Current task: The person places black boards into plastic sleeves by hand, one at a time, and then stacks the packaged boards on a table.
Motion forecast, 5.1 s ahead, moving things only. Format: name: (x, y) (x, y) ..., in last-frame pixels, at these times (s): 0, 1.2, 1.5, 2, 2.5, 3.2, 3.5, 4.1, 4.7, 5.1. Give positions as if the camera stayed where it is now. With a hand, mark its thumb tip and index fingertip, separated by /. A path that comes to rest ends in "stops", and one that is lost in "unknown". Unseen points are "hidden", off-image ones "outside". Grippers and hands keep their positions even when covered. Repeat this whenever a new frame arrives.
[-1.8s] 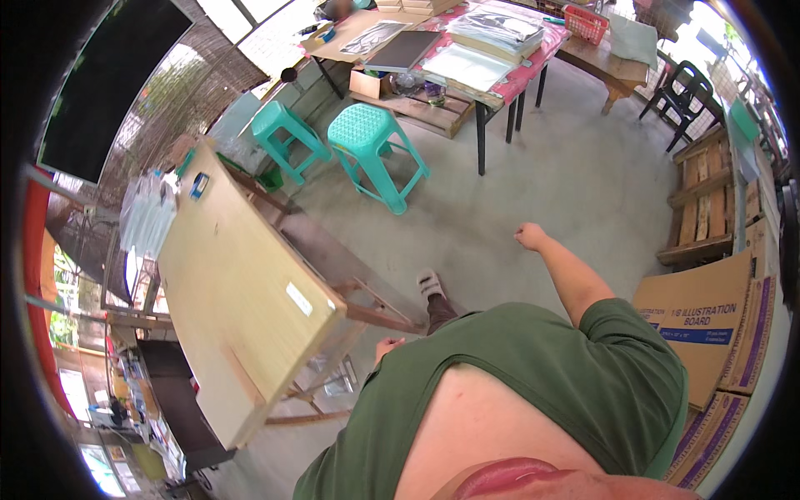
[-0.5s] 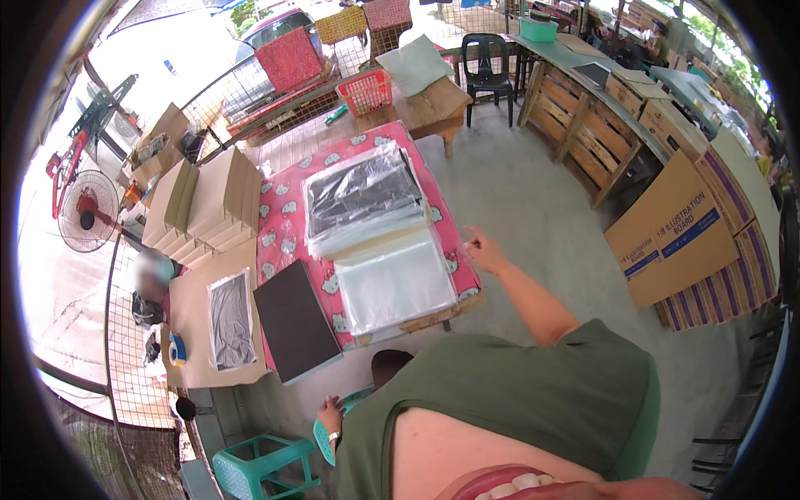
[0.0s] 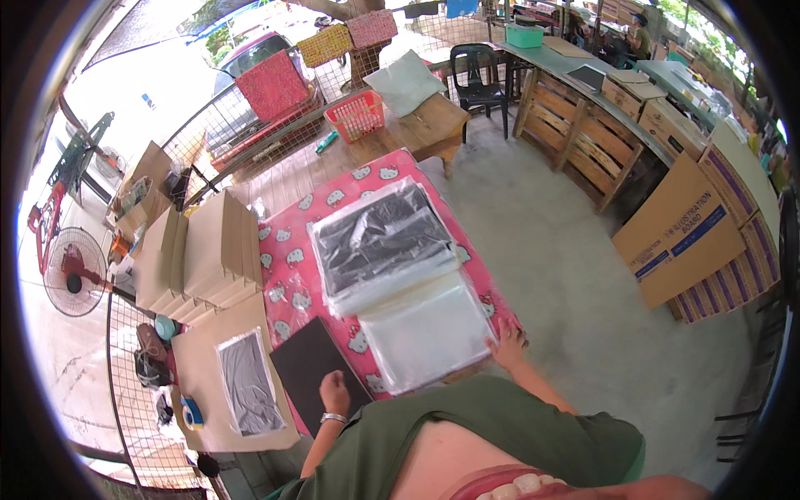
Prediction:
left hand: (342, 374)/(339, 375) (353, 391)/(345, 379) (308, 410)/(296, 401) (320, 406)/(313, 396) unknown
right hand: (490, 338)/(507, 318) (486, 343)/(509, 333) (473, 417)/(490, 406) (428, 431)/(438, 412) (399, 362)/(405, 348) (401, 363)/(407, 351) (401, 365)/(407, 354) (399, 366)/(404, 355) (394, 369)/(401, 355) (392, 370)/(400, 356)

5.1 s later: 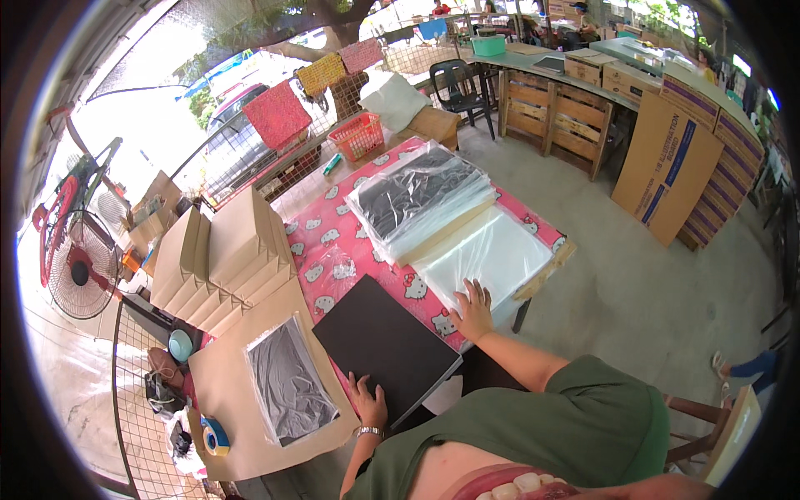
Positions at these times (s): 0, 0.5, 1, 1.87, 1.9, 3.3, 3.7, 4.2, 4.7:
left hand: (380, 389)/(368, 379) (374, 387)/(363, 377) (375, 380)/(362, 371) (375, 386)/(362, 375) (376, 386)/(363, 375) (374, 390)/(363, 378) (371, 387)/(360, 377) (373, 390)/(360, 381) (381, 409)/(386, 411)
right hand: (453, 312)/(459, 293) (449, 312)/(453, 297) (512, 384)/(520, 372) (487, 375)/(507, 351) (482, 376)/(500, 350) (443, 380)/(438, 354) (444, 377)/(436, 355) (450, 376)/(440, 356) (447, 353)/(448, 343)

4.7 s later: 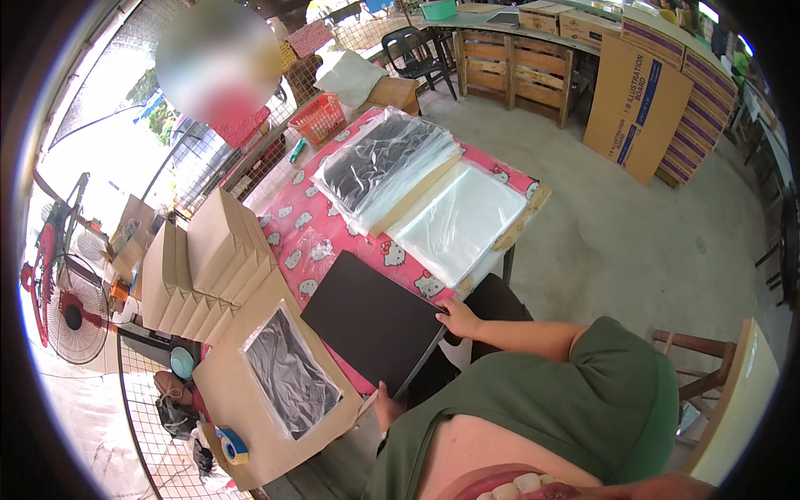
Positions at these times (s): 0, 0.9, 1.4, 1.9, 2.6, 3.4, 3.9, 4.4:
black board with white back: (374, 320) (388, 331) stops
clear plastic sleeve: (459, 221) (458, 223) (448, 230) (443, 233) (412, 328) (399, 374) (377, 365) (365, 357)
left hand: (382, 384)/(388, 385) (393, 401)/(381, 395) (393, 394)/(368, 387) (403, 357)/(396, 345) (392, 365)/(390, 360) (341, 379)/(346, 371) (302, 376)/(320, 365) (300, 379)/(315, 359)
right hand: (437, 316)/(436, 306) (456, 259)/(454, 251) (442, 227)/(440, 224) (457, 222)/(452, 218) (361, 345)/(355, 337) (379, 370)/(385, 374) (427, 335)/(427, 341) (416, 326)/(418, 331)

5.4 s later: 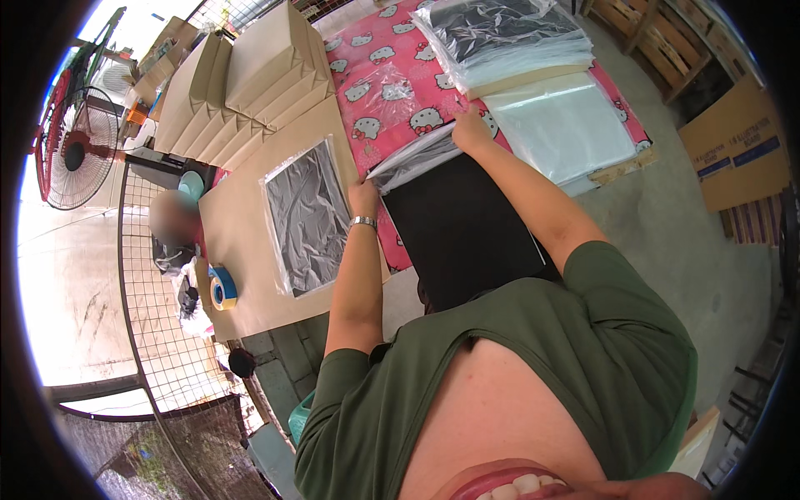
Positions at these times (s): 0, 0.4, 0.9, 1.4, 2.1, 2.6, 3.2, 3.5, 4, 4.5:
black board with white back: (460, 219) (432, 191) (442, 235) (480, 304) (486, 337) (489, 347) (491, 358) (494, 346) (480, 349) (386, 198)
clear plastic sleeve: (416, 159) (385, 114) (448, 242) (481, 305) (482, 340) (487, 350) (490, 359) (493, 349) (469, 356) (385, 200)
left hand: (369, 177)/(373, 174) (302, 163)/(305, 161) (295, 276)/(304, 269) (378, 250)/(390, 261) (385, 295)/(386, 295) (386, 295)/(388, 276) (402, 292)/(403, 270) (403, 291)/(404, 279) (410, 343)/(407, 306) (397, 287)/(394, 275)
right hand: (460, 123)/(456, 118) (456, 64)/(442, 60) (560, 160)/(518, 122) (499, 197)/(490, 189) (530, 243)/(516, 233) (532, 259)/(513, 253) (527, 246)/(525, 248) (528, 234)/(523, 231) (558, 281)/(541, 264) (474, 236)/(473, 214)

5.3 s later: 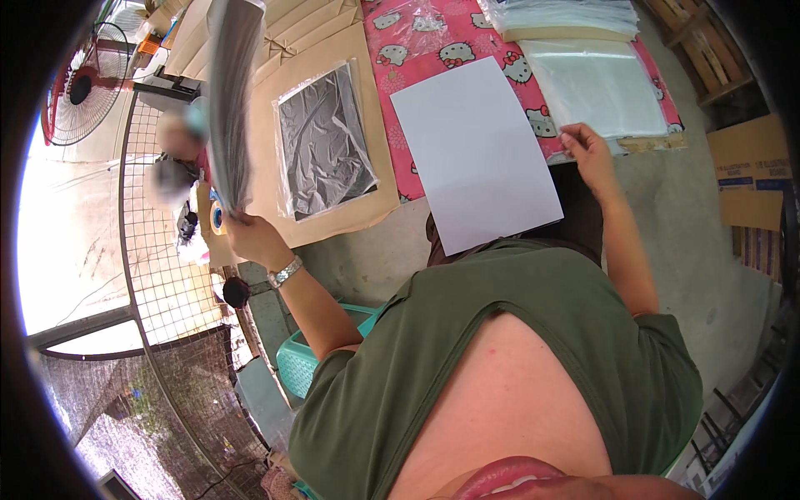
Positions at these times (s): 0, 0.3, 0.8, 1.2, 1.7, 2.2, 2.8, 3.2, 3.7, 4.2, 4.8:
black board with white back: (234, 100) (320, 152) stops
clear plastic sleeve: (234, 100) (320, 152) stops
clear plastic sleeve: (594, 89) (594, 89) (594, 87) (589, 87) (592, 85) (561, 127) (537, 156) (531, 179) (481, 201) (473, 175) (451, 154)
left hand: (244, 209)/(234, 209) (360, 192)/(350, 180) (415, 180)/(403, 170) (433, 182)/(424, 172) (447, 193)/(441, 178) (487, 173)/(483, 153) (454, 156)/(444, 168) (453, 167)/(451, 174) (382, 155)/(402, 162) (363, 153)/(375, 136) (350, 163)/(368, 154)
right hand: (566, 137)/(563, 129) (577, 139)/(576, 120) (582, 121)/(588, 116) (575, 115)/(583, 110) (578, 93)/(580, 92) (493, 158)/(493, 146) (477, 130)/(477, 139) (475, 117)/(473, 131) (482, 187)/(481, 200) (517, 153)/(514, 162) (519, 140)/(510, 143)

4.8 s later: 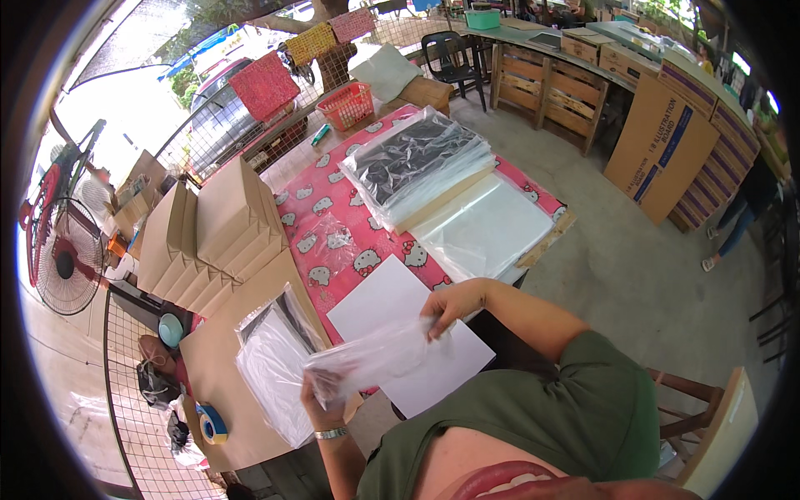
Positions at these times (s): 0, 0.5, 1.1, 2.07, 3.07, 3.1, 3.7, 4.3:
black board with white back: (408, 334) (406, 333) (407, 331) (385, 357) (413, 397) (414, 397) (436, 398) (442, 400)
clear plastic sleeve: (378, 355) (360, 303) (360, 290) (336, 301) (389, 361) (390, 361) (430, 389) (440, 396)
left hand: (309, 379)/(321, 369) (311, 338)/(318, 331) (325, 321)/(328, 317) (252, 336)/(256, 336) (312, 411)/(311, 411) (313, 411)/(312, 411) (351, 406)/(352, 403) (361, 398)/(361, 393)
right hand: (423, 323)/(420, 326) (393, 261)/(388, 258) (388, 257)/(389, 254) (374, 239)/(378, 237) (467, 305)/(449, 297) (465, 306)/(447, 297) (466, 319)/(449, 314) (466, 319)/(452, 316)

